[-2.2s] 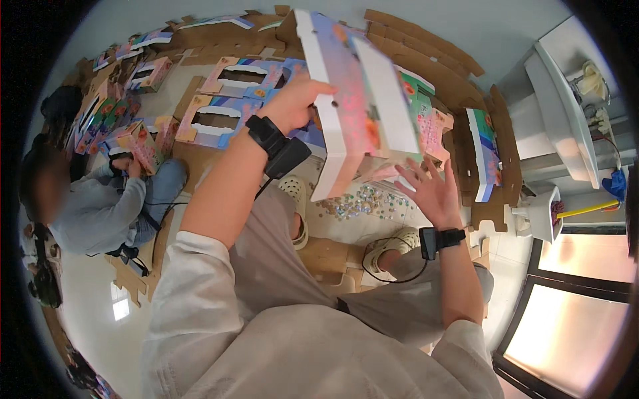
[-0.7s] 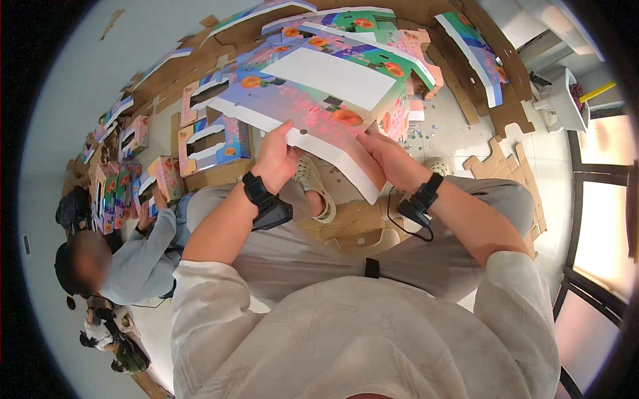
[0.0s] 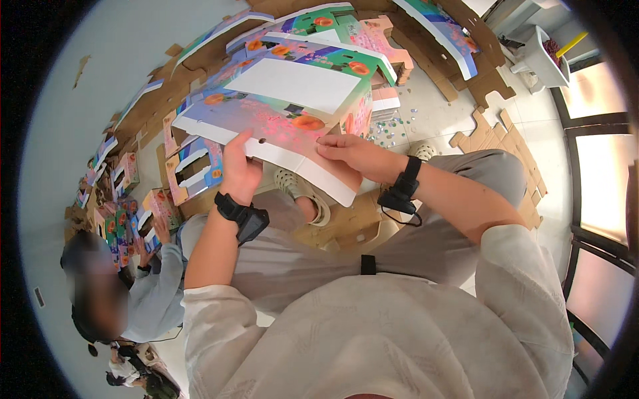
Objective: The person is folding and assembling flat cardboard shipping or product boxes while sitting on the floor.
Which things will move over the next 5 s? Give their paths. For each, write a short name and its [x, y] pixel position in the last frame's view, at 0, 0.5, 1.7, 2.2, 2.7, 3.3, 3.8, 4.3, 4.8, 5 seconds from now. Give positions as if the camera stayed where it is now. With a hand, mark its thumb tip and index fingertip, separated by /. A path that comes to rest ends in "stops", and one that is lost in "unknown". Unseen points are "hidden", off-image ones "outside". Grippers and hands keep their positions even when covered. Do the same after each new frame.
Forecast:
colorful peach-print cardboard box: [285, 98] [290, 89] [301, 76] [300, 73] stops
left hand: [247, 128]/[244, 126] [238, 126]/[238, 120] [318, 152]/[318, 161] [344, 159]/[335, 162] [363, 161]/[362, 159] [365, 164]/[365, 157] [363, 162]/[363, 160] [361, 162]/[360, 160] [373, 169]/[365, 166] [372, 164]/[364, 159]
right hand: [320, 148]/[310, 156] [346, 118]/[331, 126] [379, 78]/[379, 89] [378, 74]/[384, 78] [381, 59]/[387, 65] [374, 87]/[392, 76] [372, 87]/[386, 70] [373, 84]/[383, 73] [380, 84]/[388, 70] [366, 106]/[366, 84]

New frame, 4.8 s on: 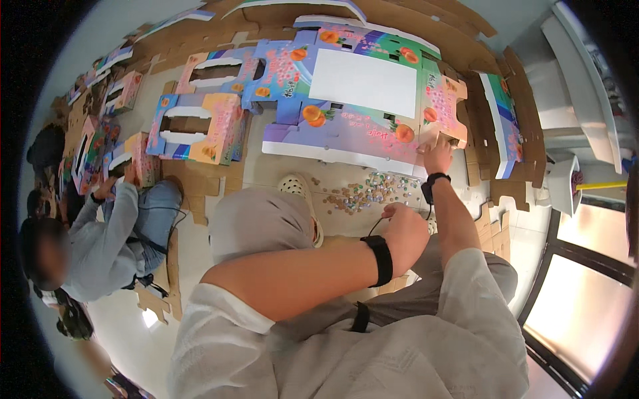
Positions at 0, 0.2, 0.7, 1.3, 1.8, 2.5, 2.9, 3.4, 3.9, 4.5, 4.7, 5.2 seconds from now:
colorful peach-print cardboard box: [197, 127] [197, 127] [197, 127] [197, 127] [197, 127] [195, 124] [199, 119] [439, 200] [542, 228] [513, 185] [508, 188] [479, 195]
left hand: [403, 243]/[398, 237] [405, 239]/[400, 231] [401, 239]/[399, 230] [409, 237]/[407, 230] [509, 157]/[495, 146] [231, 129]/[220, 124] [207, 131]/[197, 116] [297, 226]/[350, 219] [474, 255]/[503, 233] [404, 70]/[391, 45] [388, 111]/[391, 68] [402, 85]/[381, 37]
right hand: [426, 145]/[440, 136] [404, 159]/[416, 139] [415, 175]/[412, 138] [408, 174]/[410, 140] [432, 126]/[432, 107] [471, 198]/[467, 190] [444, 204]/[441, 193] [497, 181]/[492, 122] [516, 192]/[526, 159] [530, 213]/[552, 177] [528, 224]/[557, 181] [510, 225]/[530, 161]

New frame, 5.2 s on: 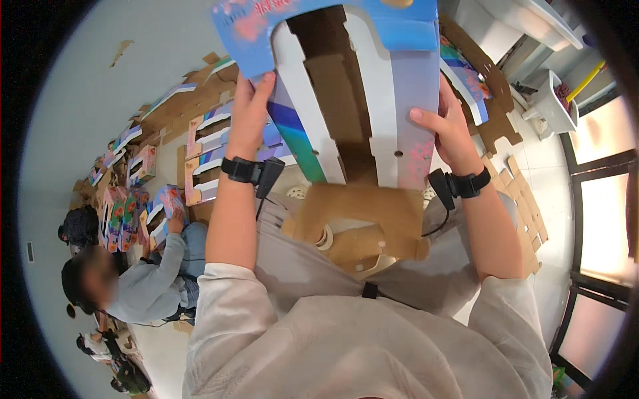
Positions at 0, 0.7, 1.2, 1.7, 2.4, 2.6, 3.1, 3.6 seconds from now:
colorful peach-print cardboard box: [339, 100] [333, 104] [337, 103] [290, 82] [296, 125] [292, 130] [302, 125] [318, 68]
left hand: [277, 75]/[265, 59] [262, 74]/[235, 73] [361, 112]/[363, 99] [177, 117]/[204, 93] [201, 124]/[209, 117] [210, 129]/[204, 115] [178, 120]/[189, 107] [170, 119]/[177, 102]
right hand: [409, 112]/[420, 65] [383, 120]/[405, 79] [380, 122]/[401, 75] [429, 85]/[421, 96] [402, 92]/[391, 86] [376, 113]/[364, 116] [394, 100]/[379, 99] [468, 80]/[432, 68]

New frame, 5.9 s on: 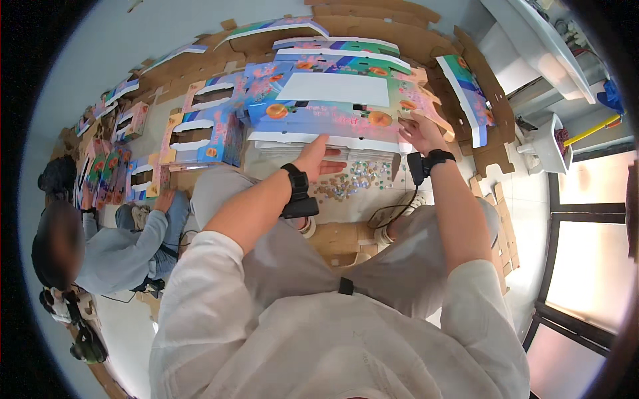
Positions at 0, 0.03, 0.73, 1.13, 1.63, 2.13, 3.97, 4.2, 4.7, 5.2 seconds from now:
colorful peach-print cardboard box: [334, 95] [335, 94] [336, 91] [333, 86] [335, 81] [336, 84] [334, 86] [335, 83] [337, 89] [336, 78]
left hand: [327, 136]/[331, 143] [328, 134]/[333, 141] [335, 128]/[339, 138] [338, 125]/[344, 134] [337, 124]/[340, 131] [354, 140]/[353, 145] [420, 170]/[421, 171] [416, 173]/[419, 172] [412, 175]/[416, 173] [408, 174]/[412, 173]
right hand: [414, 112]/[410, 110] [413, 113]/[410, 111] [404, 110]/[421, 109] [383, 125]/[393, 116] [386, 122]/[392, 113] [382, 123]/[391, 105] [386, 153]/[374, 123] [385, 134]/[373, 115] [378, 152]/[370, 132] [385, 128]/[373, 109]

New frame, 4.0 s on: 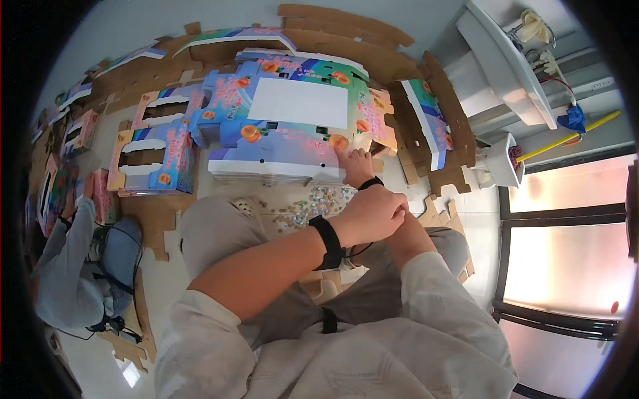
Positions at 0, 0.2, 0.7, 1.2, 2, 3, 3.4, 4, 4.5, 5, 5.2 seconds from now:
left hand: [402, 212]/[401, 212] [397, 215]/[399, 212] [394, 217]/[396, 213] [390, 217]/[393, 214] [393, 232]/[393, 231] [396, 233]/[395, 233] [396, 235]/[393, 237] [395, 199]/[393, 198] [398, 173]/[398, 156] [372, 140]/[385, 134] [392, 132]/[407, 129]
right hand: [348, 180]/[338, 149] [350, 162]/[339, 142] [342, 179]/[334, 159] [352, 158]/[342, 137] [340, 180]/[335, 155] [351, 182]/[334, 155] [348, 184]/[333, 154] [299, 176]/[299, 159] [350, 117]/[341, 107] [372, 146]/[354, 124] [399, 139]/[368, 108]

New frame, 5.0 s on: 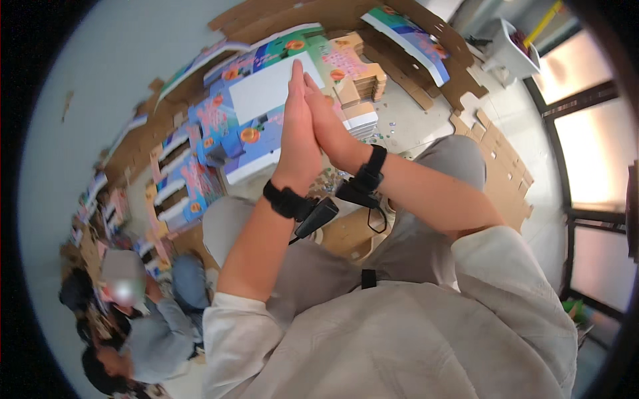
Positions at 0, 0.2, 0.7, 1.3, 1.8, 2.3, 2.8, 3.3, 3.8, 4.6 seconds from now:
colorful peach-print cardboard box: [185, 198] [185, 198] [185, 198] [183, 196] [185, 200] [174, 185] [177, 86] outside [339, 29] [319, 59]
left hand: [298, 90]/[318, 76] [305, 72]/[334, 59] [101, 209]/[101, 185] [175, 205]/[177, 206] [203, 191]/[188, 198] [171, 196]/[165, 195] [226, 230]/[212, 178] [200, 52]/[196, 49] [263, 90]/[254, 64] [248, 89]/[219, 70]
right hand: [305, 94]/[291, 84] [311, 74]/[284, 65] [328, 136]/[307, 116] [453, 223]/[431, 228] [375, 166]/[360, 166] [354, 194]/[340, 197] [303, 107]/[300, 59] [373, 54]/[379, 25] [382, 70]/[380, 45] [368, 75]/[366, 48]

